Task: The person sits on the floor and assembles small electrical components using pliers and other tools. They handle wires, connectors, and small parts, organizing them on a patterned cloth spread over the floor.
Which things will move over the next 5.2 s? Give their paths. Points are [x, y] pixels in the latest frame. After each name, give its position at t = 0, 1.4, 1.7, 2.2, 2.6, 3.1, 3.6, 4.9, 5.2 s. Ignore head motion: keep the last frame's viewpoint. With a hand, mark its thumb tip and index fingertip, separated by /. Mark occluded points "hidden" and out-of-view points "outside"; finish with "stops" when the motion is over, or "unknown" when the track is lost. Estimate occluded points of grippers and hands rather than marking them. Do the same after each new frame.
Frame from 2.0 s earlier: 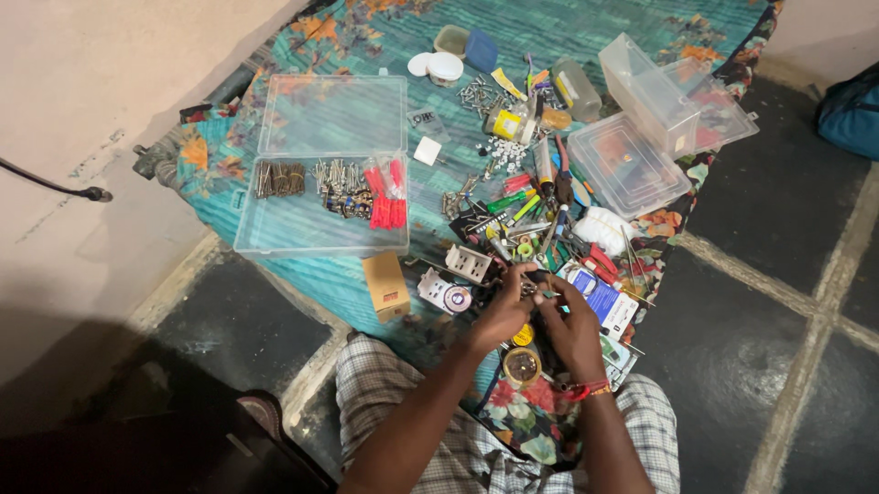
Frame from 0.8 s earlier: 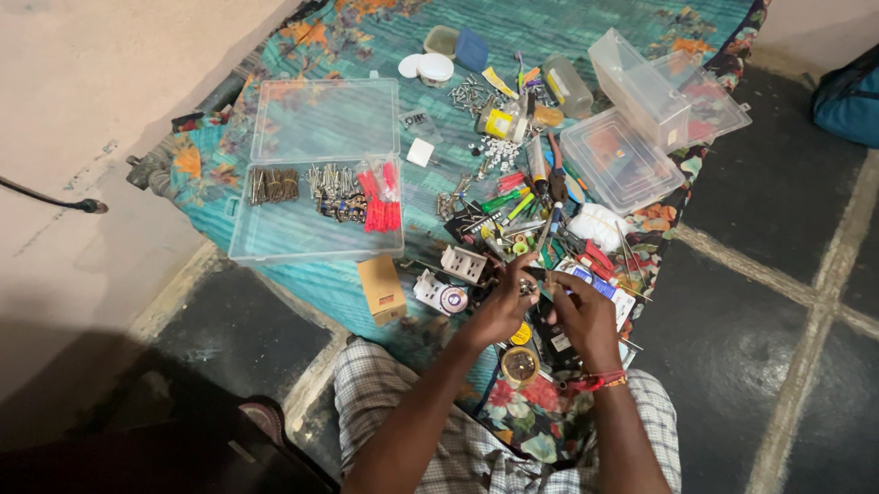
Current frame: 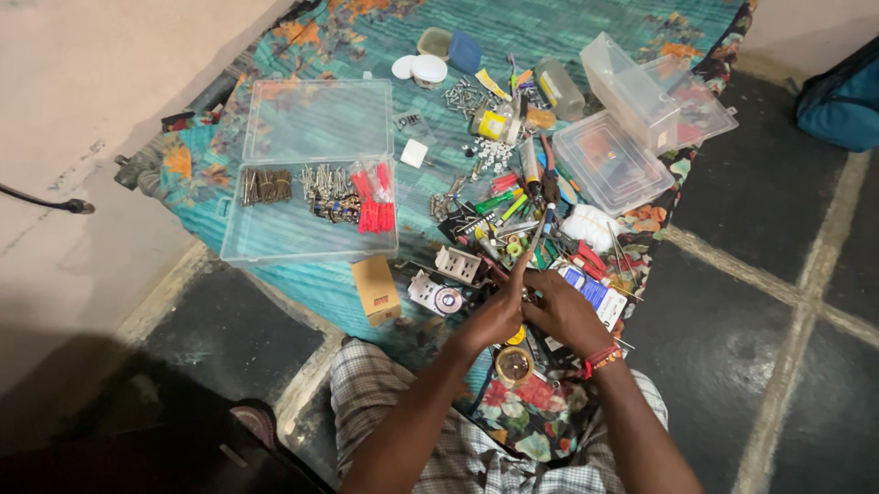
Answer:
right hand: [524, 308]/[519, 279] [522, 309]/[538, 293] [517, 313]/[527, 288] [513, 312]/[513, 283] [514, 310]/[512, 282] [512, 311]/[518, 280] [519, 311]/[521, 281] [513, 309]/[505, 284] [514, 309]/[508, 283]

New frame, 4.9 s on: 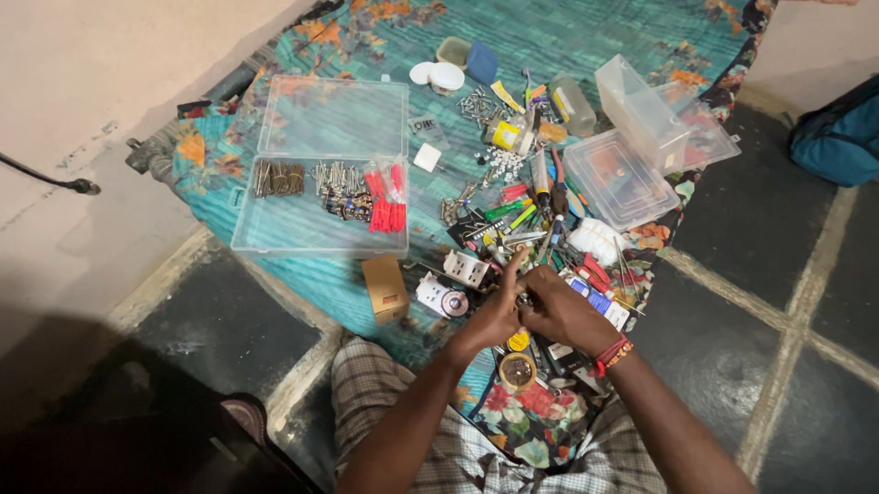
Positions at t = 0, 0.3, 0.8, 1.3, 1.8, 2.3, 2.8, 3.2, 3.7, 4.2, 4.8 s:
bunch of small metal screws: [525, 299] [526, 300] [526, 298] [527, 299] [523, 298] [524, 292] [517, 296] [515, 296] [517, 296] [516, 292] [509, 283]
left hand: [527, 311]/[524, 249] [527, 309]/[528, 249] [520, 305]/[528, 248] [521, 305]/[528, 248] [517, 306]/[526, 247] [513, 308]/[524, 248] [512, 304]/[522, 247] [507, 302]/[520, 245] [523, 309]/[525, 252] [521, 304]/[522, 251] [517, 287]/[527, 262]

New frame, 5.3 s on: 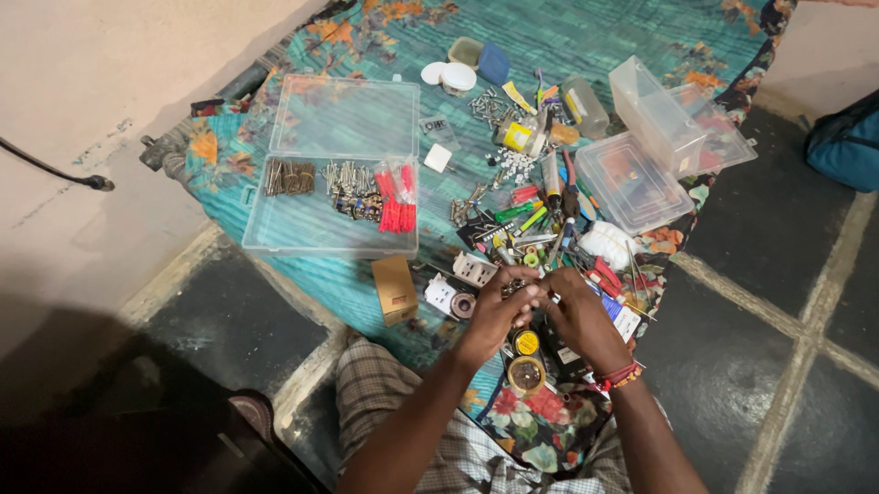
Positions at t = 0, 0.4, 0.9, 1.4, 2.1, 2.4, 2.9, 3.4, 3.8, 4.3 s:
left hand: [533, 290]/[534, 277] [534, 288]/[536, 272] [530, 289]/[533, 280] [535, 291]/[535, 290] [540, 291]/[538, 281] [535, 292]/[530, 275] [534, 295]/[526, 273] [524, 307]/[532, 270] [520, 307]/[528, 271] [516, 306]/[532, 270]
right hand: [536, 300]/[542, 289] [536, 297]/[540, 288] [531, 301]/[540, 293] [557, 291]/[562, 311] [559, 297]/[552, 277] [537, 302]/[542, 274] [533, 311]/[539, 278] [530, 318]/[534, 283] [523, 323]/[522, 292] [519, 321]/[523, 293]

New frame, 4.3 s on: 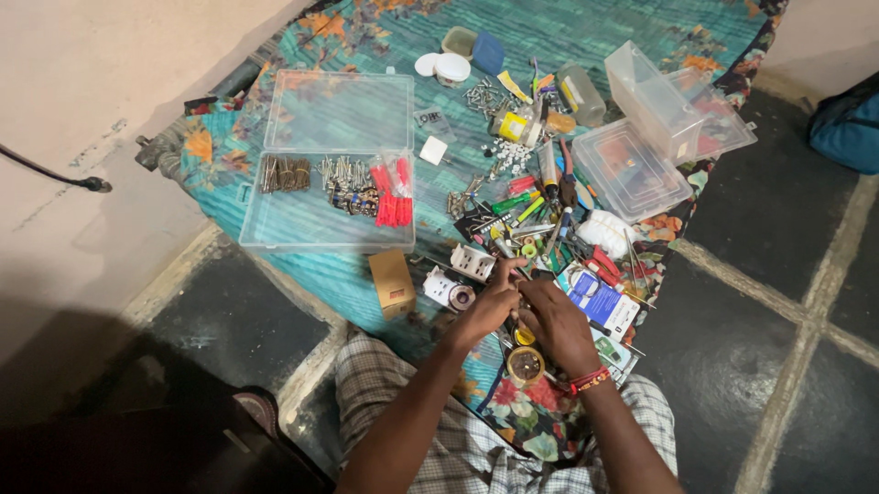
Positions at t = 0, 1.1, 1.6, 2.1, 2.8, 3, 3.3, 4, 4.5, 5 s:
bunch of small metal screws: [519, 291] [518, 293] [542, 294] [541, 292] [535, 293] [535, 296] [537, 295] [533, 297] stops
left hand: [515, 299]/[529, 263] [518, 275]/[530, 279] [540, 289]/[551, 279] [542, 292]/[547, 279] [540, 291]/[544, 285] [540, 292]/[547, 281] [541, 292]/[549, 279] [537, 285]/[544, 280] [533, 274]/[545, 278] [506, 260]/[539, 273]
right hand: [517, 313]/[520, 285] [567, 289]/[558, 268] [564, 300]/[576, 273] [547, 304]/[563, 269] [551, 297]/[549, 274] [548, 297]/[548, 281] [550, 295]/[544, 284] [537, 312]/[553, 263] [541, 308]/[553, 262] [532, 309]/[542, 264]

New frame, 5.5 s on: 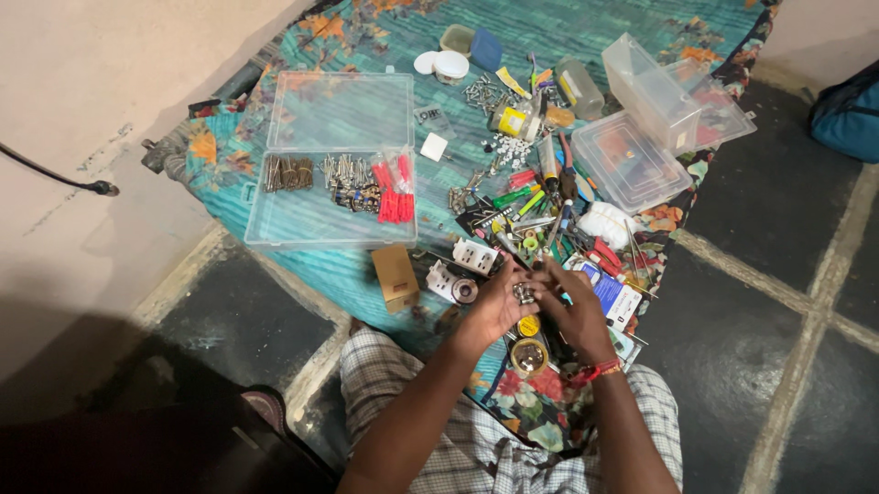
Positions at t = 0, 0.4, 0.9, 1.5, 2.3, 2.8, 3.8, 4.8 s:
bunch of small metal screws: [523, 292] [521, 287] [520, 286] [516, 294] [502, 275] [511, 284] [498, 279] [503, 278]
left hand: [507, 256]/[537, 274] [505, 254]/[536, 267] [516, 260]/[537, 271] [528, 278]/[538, 274] [499, 257]/[512, 258] [506, 258]/[526, 271] [500, 258]/[510, 262] [497, 262]/[511, 260]
right hand: [537, 296]/[546, 255] [523, 305]/[546, 269] [542, 296]/[559, 255] [549, 295]/[564, 254] [523, 366]/[523, 359] [551, 311]/[559, 283] [551, 285]/[557, 262] [511, 284]/[516, 273]

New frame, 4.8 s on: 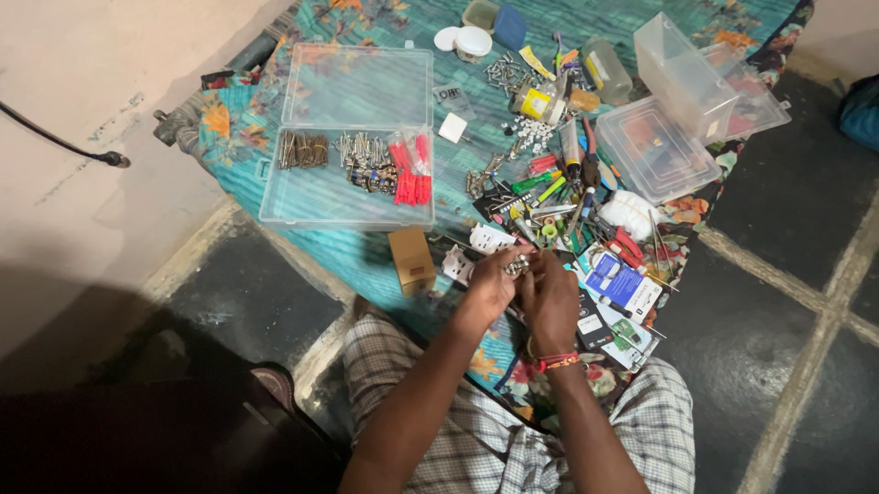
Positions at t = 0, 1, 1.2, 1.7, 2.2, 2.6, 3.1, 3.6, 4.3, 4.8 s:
bunch of small metal screws: [516, 266] [521, 278] [521, 280] [526, 286] [529, 284] [529, 283] [529, 286] [528, 285] [522, 272] [492, 257]
left hand: [511, 250]/[525, 248] [508, 239]/[535, 259] [513, 246]/[528, 253] [526, 275]/[534, 266] [530, 278]/[541, 269] [526, 278]/[534, 267] [529, 277]/[536, 266] [530, 282]/[538, 267] [523, 263]/[532, 250] [489, 237]/[494, 234]
right hand: [526, 274]/[532, 262] [531, 294]/[531, 241] [529, 296]/[528, 240] [537, 296]/[536, 248] [541, 284]/[538, 249] [533, 298]/[532, 251] [532, 296]/[529, 259] [532, 298]/[529, 258] [541, 281]/[554, 234] [529, 284]/[523, 257]

